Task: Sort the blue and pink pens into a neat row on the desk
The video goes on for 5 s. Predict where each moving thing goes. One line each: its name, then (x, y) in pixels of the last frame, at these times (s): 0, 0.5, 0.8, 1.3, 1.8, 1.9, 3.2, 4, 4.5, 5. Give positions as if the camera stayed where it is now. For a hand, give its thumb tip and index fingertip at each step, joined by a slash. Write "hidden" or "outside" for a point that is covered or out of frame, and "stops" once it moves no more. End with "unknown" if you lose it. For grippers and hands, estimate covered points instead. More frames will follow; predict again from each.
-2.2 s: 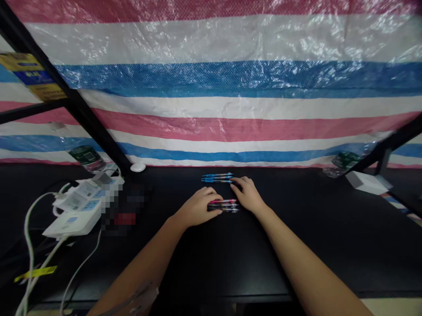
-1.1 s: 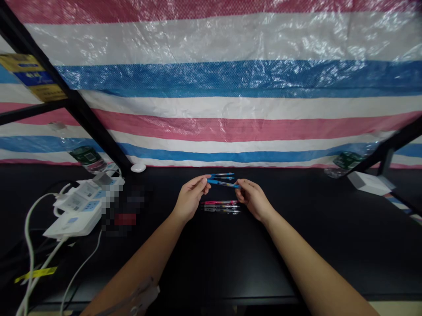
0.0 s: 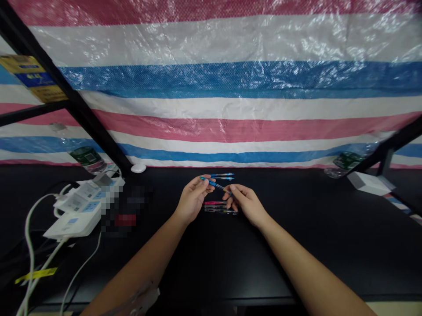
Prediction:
left hand: (209, 181)/(209, 177) (210, 182)/(210, 180) (218, 189)/(219, 186) (204, 177)/(206, 181) (218, 187)/(216, 185) (218, 188)/(217, 186) stops
right hand: (230, 187)/(225, 190) (225, 195)/(227, 189) (223, 196)/(219, 191) (225, 194)/(221, 194) (227, 192)/(221, 194) (228, 192)/(221, 192) (227, 192)/(228, 193) (224, 193)/(225, 198) stops

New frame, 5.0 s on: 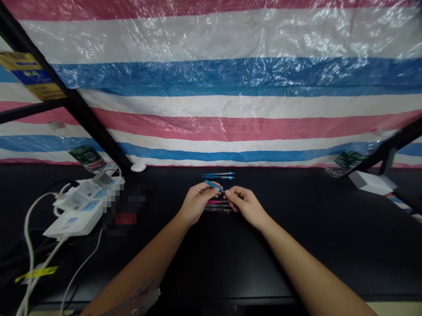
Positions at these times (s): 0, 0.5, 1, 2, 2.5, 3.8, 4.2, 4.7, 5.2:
blue pen: (222, 190) (222, 186) (225, 184) (226, 185) (221, 198) stops
left hand: (220, 189)/(220, 186) (216, 186)/(216, 182) (218, 189)/(217, 182) (217, 189)/(217, 183) (219, 202)/(220, 196) (225, 214)/(226, 198) (226, 215)/(228, 199) (227, 215)/(228, 197) (211, 181)/(213, 176)
right hand: (226, 192)/(226, 200) (238, 181)/(227, 184) (248, 175)/(238, 178) (250, 174)/(235, 182) (230, 195)/(230, 197) (233, 184)/(232, 176) (232, 185)/(230, 176) (232, 186)/(230, 187) (239, 178)/(239, 185)

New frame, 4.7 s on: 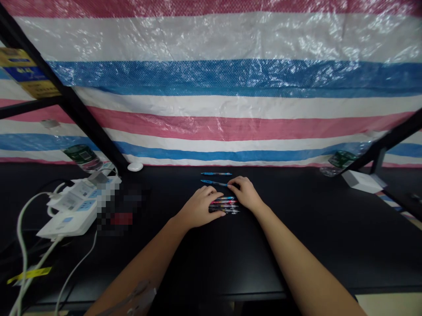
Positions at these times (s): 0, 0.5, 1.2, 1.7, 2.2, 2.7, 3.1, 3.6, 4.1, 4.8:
left hand: (224, 214)/(226, 196) (208, 180)/(210, 175) (203, 177)/(205, 176) (205, 179)/(207, 175) (207, 180)/(208, 179) (210, 182)/(209, 181) (202, 174)/(203, 179) (216, 187)/(213, 184) (206, 179)/(204, 178) (217, 189)/(216, 186)
right hand: (229, 185)/(227, 186) (236, 177)/(236, 184) (230, 181)/(225, 183) (227, 186)/(227, 184) (226, 189)/(228, 185) (224, 190)/(219, 191) (224, 190)/(220, 192) (226, 191)/(220, 190) (230, 187)/(231, 186) (224, 190)/(223, 196)

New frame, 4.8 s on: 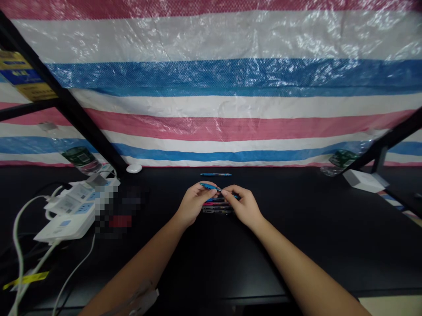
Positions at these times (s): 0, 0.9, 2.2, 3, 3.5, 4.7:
left hand: (216, 190)/(215, 187) (216, 191)/(216, 186) (212, 187)/(211, 184) (212, 187)/(211, 182) (210, 187)/(210, 181) (222, 215)/(222, 196)
right hand: (223, 191)/(223, 198) (220, 194)/(224, 196) (243, 177)/(229, 182) (247, 174)/(234, 180) (235, 180)/(230, 181) (232, 175)/(232, 173)

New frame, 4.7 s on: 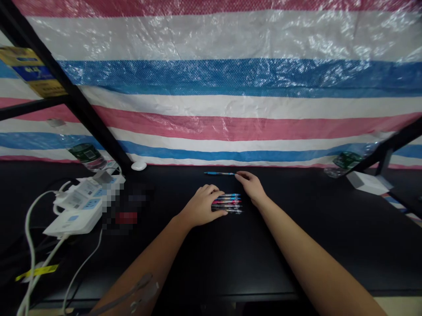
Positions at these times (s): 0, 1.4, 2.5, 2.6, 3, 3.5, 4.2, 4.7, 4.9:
blue pen: (220, 174) (224, 184) (225, 185) (225, 185) (226, 188) (214, 182) (213, 180) stops
left hand: (226, 214)/(226, 195) (213, 181)/(215, 179) (216, 184)/(216, 180) (215, 183)/(215, 180) (221, 188)/(219, 183) (206, 174)/(208, 180) stops
right hand: (236, 174)/(235, 173) (239, 181)/(243, 199) (234, 187)/(230, 187) (233, 189)/(232, 188) (229, 192)/(225, 188) stops

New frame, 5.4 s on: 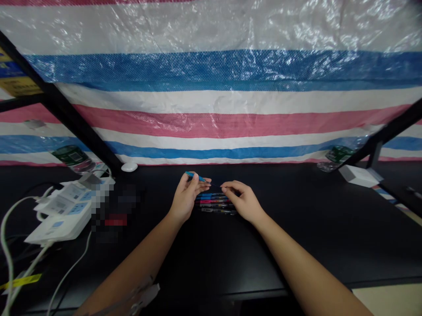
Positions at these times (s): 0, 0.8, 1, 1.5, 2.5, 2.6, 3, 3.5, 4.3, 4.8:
blue pen: (204, 179) (213, 185) (209, 181) (217, 189) stops
left hand: (198, 175)/(199, 177) (209, 183)/(205, 180) (203, 179)/(199, 177) (216, 190)/(213, 185) (216, 191)/(213, 186) (217, 192)/(213, 188) (218, 194)/(216, 188) (216, 193)/(216, 187) stops
right hand: (223, 189)/(220, 188) (222, 190)/(226, 189) (226, 187)/(229, 187) (219, 194)/(221, 194) (219, 194)/(220, 193) (218, 195)/(220, 194) (222, 189)/(224, 199) (219, 193)/(222, 199) (222, 187)/(218, 204) (223, 186)/(218, 200)

